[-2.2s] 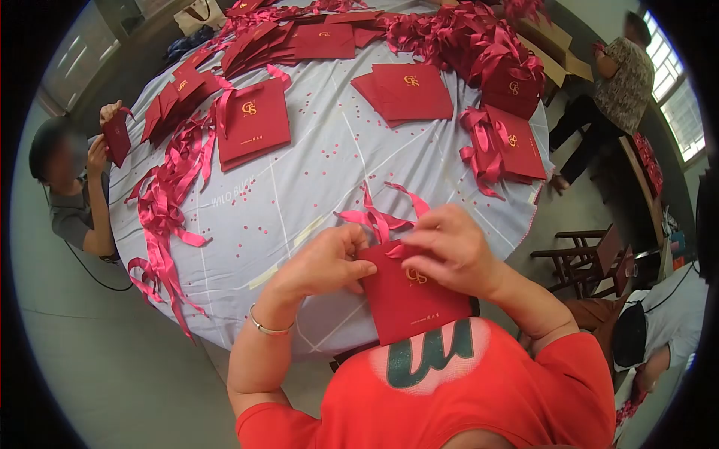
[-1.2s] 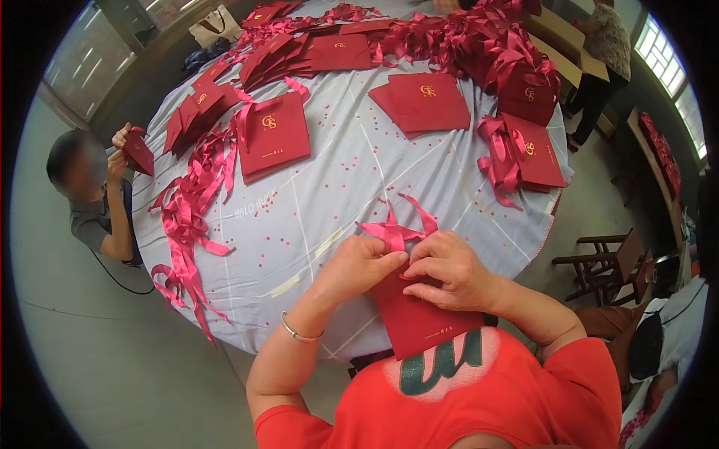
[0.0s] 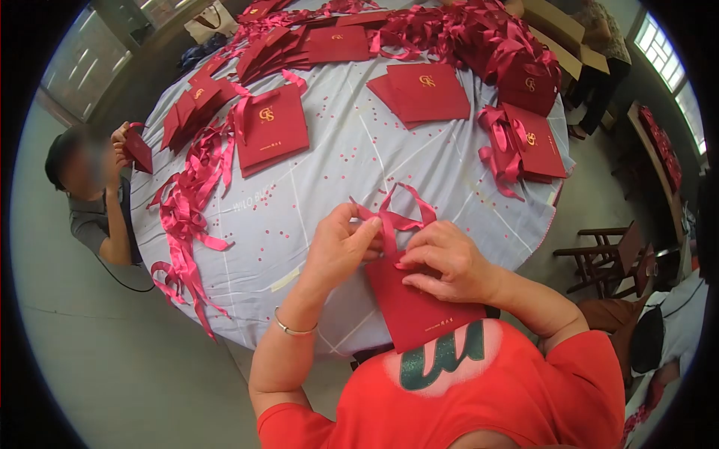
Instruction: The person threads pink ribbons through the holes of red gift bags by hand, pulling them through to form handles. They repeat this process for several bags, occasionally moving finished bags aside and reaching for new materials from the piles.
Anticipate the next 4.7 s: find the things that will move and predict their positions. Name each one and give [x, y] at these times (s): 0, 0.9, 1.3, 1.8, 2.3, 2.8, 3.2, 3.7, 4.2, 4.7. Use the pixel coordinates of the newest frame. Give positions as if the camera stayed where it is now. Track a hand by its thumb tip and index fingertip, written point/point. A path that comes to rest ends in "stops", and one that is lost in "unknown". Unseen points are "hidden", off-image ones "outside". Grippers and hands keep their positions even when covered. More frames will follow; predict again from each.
red gift bag with gold logo: [422, 300] [426, 285] [288, 100] [268, 133] stops
red gift bag with gold logo: [427, 91] [427, 91] [427, 91] [427, 91] [427, 93] [325, 160] [343, 182] [343, 201] [357, 220] [371, 241]
pink satin ribbon: [399, 224] [413, 241] [329, 164] [260, 105] stops
pink satin ribbon: hidden hidden hidden hidden hidden hidden hidden [352, 65] [365, 134] [408, 155]
left hand: [377, 218]/[374, 221] [391, 269]/[402, 237] [261, 182]/[245, 171] [285, 183]/[268, 172] [311, 191]/[298, 175] [336, 198]/[311, 165] [319, 194]/[307, 180] [324, 196]/[289, 177] [350, 209]/[332, 182] [344, 210]/[336, 208]
right hand: [411, 281]/[412, 264] [430, 210]/[439, 214] [319, 64]/[319, 51] [294, 94]/[310, 76] [388, 105]/[403, 65] [295, 152]/[316, 128] [345, 54]/[350, 51] [341, 61]/[339, 56] [387, 147]/[351, 125] [428, 166]/[427, 161]

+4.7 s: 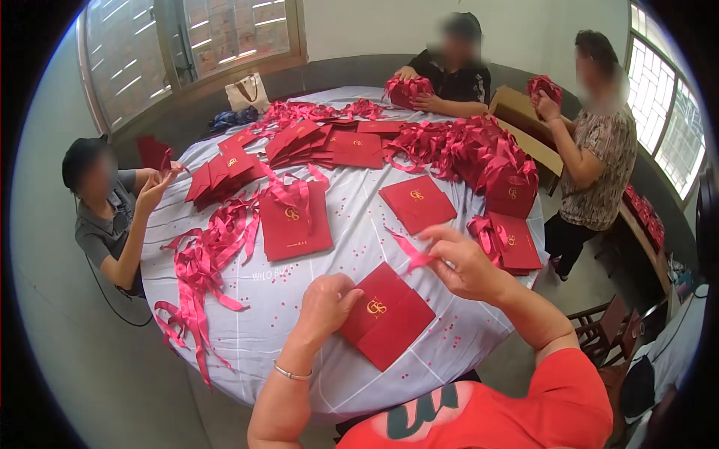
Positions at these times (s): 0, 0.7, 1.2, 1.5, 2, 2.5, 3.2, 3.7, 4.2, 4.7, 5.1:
red gift bag with gold logo: [382, 317] [411, 339] [389, 352] stops
pink satin ribbon: [416, 255] [418, 275] [412, 271] [416, 277] [418, 283] [418, 285] [417, 286] [416, 287] stops
left hand: [358, 294]/[350, 292] [373, 316]/[377, 311] [379, 321]/[387, 321] [383, 320]/[394, 320] [383, 320]/[395, 319] [387, 323]/[392, 325] [385, 323]/[392, 324] [383, 323]/[392, 327] [383, 331]/[393, 327] [380, 329]/[391, 322] [380, 329]/[392, 321]
right hand: [429, 263]/[429, 259] [401, 306]/[398, 291] [413, 288]/[407, 289] [423, 298]/[414, 293] [422, 316]/[412, 307] [427, 314]/[415, 312] [415, 316]/[415, 311] [409, 321]/[415, 315] [410, 313]/[418, 308] [422, 306]/[426, 306] [413, 323]/[417, 319]

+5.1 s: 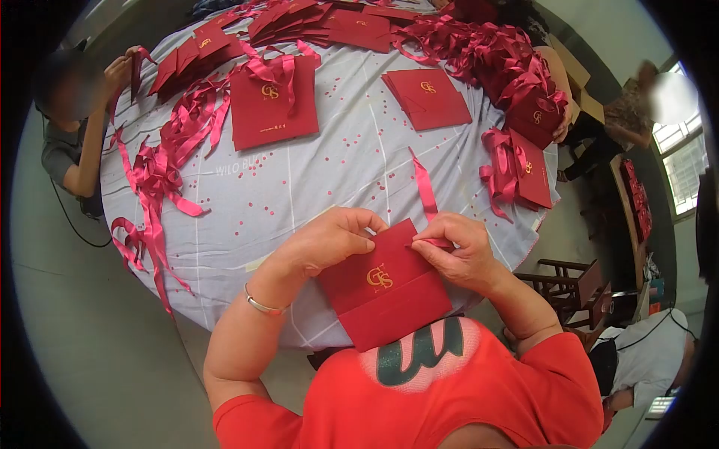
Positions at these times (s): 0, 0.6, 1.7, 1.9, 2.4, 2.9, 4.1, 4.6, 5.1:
red gift bag with gold logo: [384, 284] [385, 287] [389, 289] [389, 289] [392, 295] [395, 301] stops
pink satin ribbon: [429, 205] [431, 213] [432, 214] [433, 215] [434, 220] [427, 228] [420, 240] [473, 259] [410, 251]
left hand: [372, 247]/[390, 238] [369, 252]/[390, 241] [388, 251]/[393, 247] [388, 253]/[395, 247] [389, 261]/[398, 253] [396, 263]/[398, 253] [402, 255]/[391, 249] [397, 251]/[390, 246] [374, 258]/[387, 248]
right hand: [418, 245]/[424, 240] [406, 261]/[409, 254] [416, 249]/[429, 246] [414, 257]/[426, 256] [413, 259]/[424, 258] [411, 250]/[416, 233] [422, 220]/[420, 201] [538, 306]/[520, 271] [420, 261]/[426, 254]

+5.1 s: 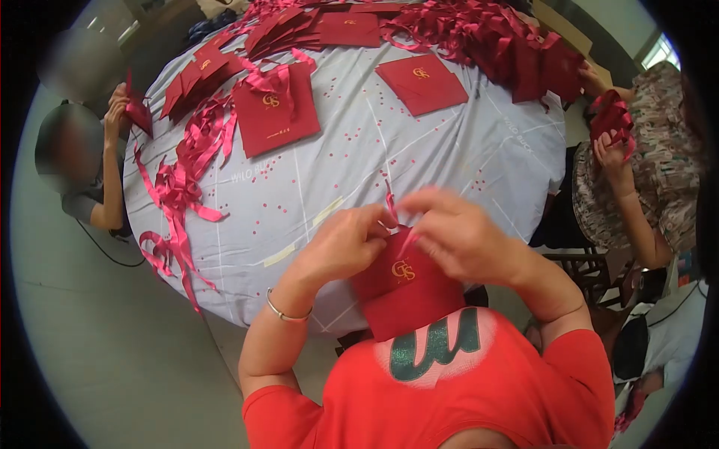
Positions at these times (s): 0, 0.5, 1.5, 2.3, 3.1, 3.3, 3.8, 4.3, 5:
red gift bag with gold logo: [407, 283] [398, 278] [396, 282] [403, 284] [423, 278] [422, 272] [430, 283] stops
pink satin ribbon: [402, 227] [396, 216] [403, 216] [395, 248] [403, 248] [402, 243] [413, 247] [414, 250] [414, 242]
left hand: [378, 240]/[390, 230] [354, 246]/[370, 232] [362, 249]/[379, 248] [367, 259]/[369, 245] [381, 267]/[377, 254] [380, 261]/[376, 248] [396, 271]/[390, 258] [398, 267]/[396, 242] [404, 266]/[406, 241]
right hand: [415, 237]/[418, 229] [396, 249]/[388, 235] [391, 255]/[386, 249] [379, 227]/[382, 218] [382, 259]/[372, 240] [383, 245]/[374, 222] [393, 191]/[388, 183] [406, 200]/[404, 194] [389, 189]/[391, 195]

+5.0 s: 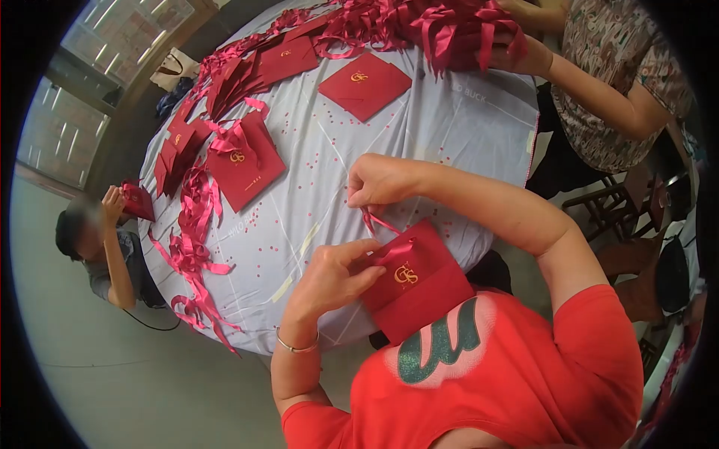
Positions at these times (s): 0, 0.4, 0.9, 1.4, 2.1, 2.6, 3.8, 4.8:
red gift bag with gold logo: [413, 281] [416, 283] [395, 258] [348, 126] [377, 224] [369, 225] [391, 253] [384, 253]
pink satin ribbon: [391, 244] [383, 228] [359, 219] [313, 141] [343, 170] [337, 168] [358, 193] [358, 191]
pink satin ribbon: hidden hidden hidden hidden hidden [329, 45] [386, 152] [373, 148]
left hand: [380, 271]/[377, 248] [385, 273]/[388, 249] [347, 241]/[346, 225] [293, 208]/[294, 196] [346, 222]/[333, 200] [349, 222]/[339, 199] [366, 228]/[360, 221] [360, 229]/[368, 214]
right hand: [351, 203]/[357, 207] [349, 185]/[355, 184] [394, 171]/[389, 163] [375, 140]/[363, 109] [339, 66]/[341, 63] [323, 60]/[329, 56] [390, 213]/[389, 206] [387, 213]/[385, 206]

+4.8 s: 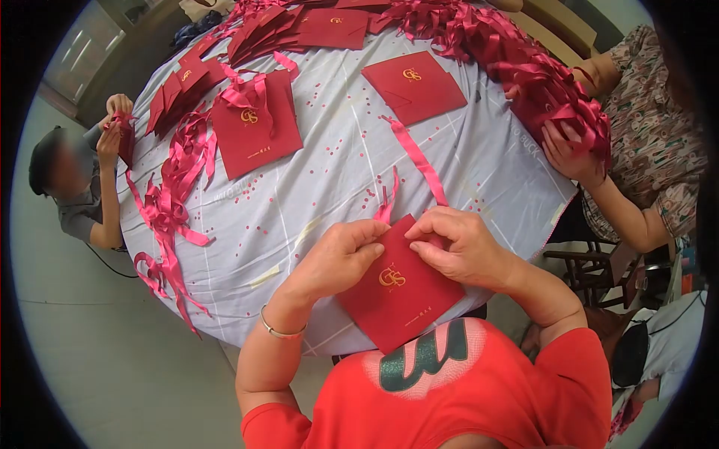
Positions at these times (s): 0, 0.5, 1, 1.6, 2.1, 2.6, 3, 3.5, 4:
red gift bag with gold logo: [399, 284] [396, 284] [397, 291] [396, 292] [403, 300] [408, 308] [408, 309] [410, 311] [418, 310]
pink satin ribbon: [386, 205] [386, 206] [387, 209] [384, 208] [387, 211] [378, 224] [374, 233] [378, 235] [385, 227]
pink satin ribbon: [425, 168] [425, 171] [426, 175] [429, 181] [430, 184] [438, 236] [440, 242] [438, 246] [425, 243]
left hand: [378, 248]/[389, 233] [378, 248]/[389, 232] [380, 255]/[392, 238] [379, 256]/[390, 240] [389, 257]/[389, 243] [399, 267]/[390, 259] [397, 270]/[390, 265] [400, 272]/[396, 267] [411, 274]/[405, 259]
right hand: [417, 244]/[417, 236] [411, 247]/[411, 240] [404, 245]/[403, 239] [403, 254]/[398, 249] [405, 230]/[404, 227] [409, 246]/[389, 242] [410, 255]/[392, 252] [405, 265]/[397, 258] [400, 208]/[393, 204]

